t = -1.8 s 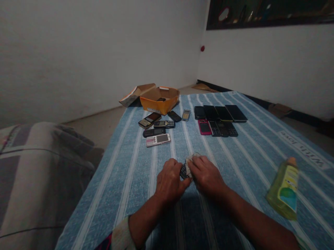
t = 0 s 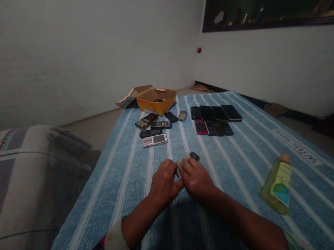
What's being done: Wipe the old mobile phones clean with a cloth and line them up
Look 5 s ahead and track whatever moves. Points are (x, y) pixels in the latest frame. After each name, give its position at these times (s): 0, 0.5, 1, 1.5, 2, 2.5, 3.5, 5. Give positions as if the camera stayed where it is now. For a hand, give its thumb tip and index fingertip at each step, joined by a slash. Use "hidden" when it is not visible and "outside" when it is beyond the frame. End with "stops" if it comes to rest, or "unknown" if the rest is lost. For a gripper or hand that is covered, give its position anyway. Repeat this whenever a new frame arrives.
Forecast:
small whitish cloth: (181, 165) (191, 163) (196, 158) (194, 156) (194, 155) (195, 155) (181, 168) (204, 159)
left hand: (182, 176)/(180, 174) (181, 179)/(180, 172) (181, 179)/(180, 173) (182, 179)/(181, 173) (182, 178)/(180, 173) (182, 178)/(180, 172) (181, 177)/(180, 175) (186, 172)/(190, 160)
right hand: (184, 171)/(178, 165) (195, 167)/(189, 160) (198, 162)/(194, 155) (196, 159)/(192, 153) (197, 158)/(193, 152) (197, 158)/(193, 152) (183, 173)/(179, 167) (210, 161)/(201, 157)

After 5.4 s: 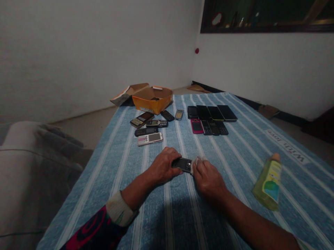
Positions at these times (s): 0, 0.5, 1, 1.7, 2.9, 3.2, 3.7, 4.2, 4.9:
small whitish cloth: (195, 165) (194, 167) (194, 167) (193, 166) (195, 161) (196, 158) (203, 158) (193, 153) (194, 161)
right hand: (197, 172)/(192, 166) (195, 171)/(191, 166) (194, 172)/(190, 168) (191, 172)/(189, 169) (196, 165)/(192, 162) (197, 164)/(194, 160) (206, 159)/(203, 161) (193, 160)/(191, 159) (195, 164)/(191, 162)

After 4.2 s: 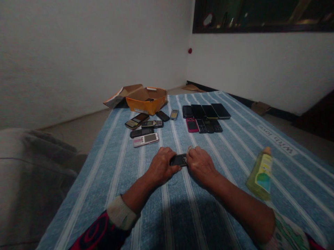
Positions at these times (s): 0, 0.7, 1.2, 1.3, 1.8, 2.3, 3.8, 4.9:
small whitish cloth: (189, 151) (190, 159) (188, 152) (188, 152) (189, 156) (190, 159) (186, 163) (198, 154)
left hand: (179, 167)/(177, 163) (179, 168)/(178, 163) (180, 168)/(177, 162) (180, 168)/(177, 162) (180, 169)/(177, 163) (180, 169)/(177, 163) (180, 167)/(178, 162) (172, 171)/(173, 161)
right hand: (190, 159)/(188, 158) (191, 162)/(188, 160) (189, 160)/(187, 159) (189, 160)/(187, 158) (189, 161)/(186, 158) (190, 163)/(188, 161) (187, 167)/(187, 171) (206, 155)/(196, 152)

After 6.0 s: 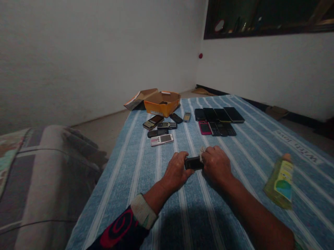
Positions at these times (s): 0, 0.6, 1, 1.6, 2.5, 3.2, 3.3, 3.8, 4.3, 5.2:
black keypad phone: (194, 163) (193, 162) (190, 161) (183, 159) (186, 160) (188, 159) (188, 159) (187, 159) (190, 158) (200, 148)
small whitish cloth: (202, 154) (199, 154) (199, 155) (190, 152) (196, 150) (201, 149) (199, 150) (197, 149) (203, 149) (206, 145)
left hand: (190, 171)/(189, 158) (189, 169)/(189, 152) (187, 166)/(188, 163) (184, 164)/(186, 162) (184, 165)/(184, 167) (185, 165)/(184, 168) (185, 165)/(184, 168) (185, 164)/(183, 168) (188, 165)/(187, 165) (201, 151)/(201, 156)
right hand: (205, 156)/(204, 161) (201, 156)/(200, 161) (202, 157)/(200, 162) (190, 157)/(189, 159) (198, 153)/(196, 158) (204, 151)/(200, 155) (201, 152)/(197, 155) (199, 153)/(195, 157) (206, 151)/(198, 151) (211, 148)/(203, 148)

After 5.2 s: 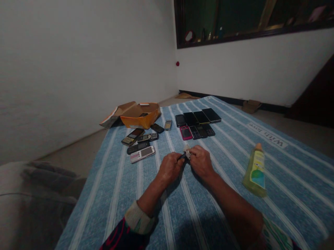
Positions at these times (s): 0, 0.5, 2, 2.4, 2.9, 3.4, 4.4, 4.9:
black keypad phone: (182, 157) (178, 160) (179, 160) (182, 160) (182, 158) (178, 160) (174, 163) (176, 160)
small whitish cloth: (187, 152) (182, 148) (180, 150) (186, 158) (185, 150) (181, 153) (176, 155) (185, 161)
right hand: (192, 155)/(185, 156) (183, 154)/(178, 154) (181, 156)/(176, 156) (185, 148)/(185, 154) (187, 147)/(185, 149) (184, 151)/(180, 156) (180, 155)/(175, 154) (183, 151)/(182, 154)

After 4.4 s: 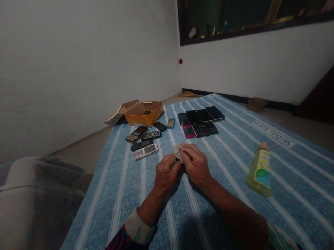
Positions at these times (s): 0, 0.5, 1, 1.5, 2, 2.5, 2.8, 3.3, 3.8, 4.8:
black keypad phone: (177, 160) (179, 157) (179, 156) (178, 157) (180, 156) (178, 157) (179, 158) (182, 158) (181, 157) (170, 169)
small whitish cloth: (178, 153) (187, 158) (185, 150) (188, 154) (187, 151) (189, 157) (187, 155) (191, 160) (189, 162) (176, 162)
left hand: (180, 161)/(183, 160) (181, 161)/(183, 157) (180, 160)/(182, 157) (180, 161)/(182, 156) (180, 160)/(182, 157) (180, 160)/(182, 157) (181, 161)/(184, 159) (182, 162)/(184, 159) (181, 161)/(183, 158) (170, 173)/(171, 173)
right hand: (183, 152)/(178, 152) (186, 148)/(184, 151) (188, 149)/(184, 144) (188, 156)/(183, 151) (194, 154)/(185, 154) (191, 155)/(181, 151) (188, 156)/(180, 153) (186, 152)/(186, 149) (185, 151)/(184, 151) (179, 164)/(171, 163)

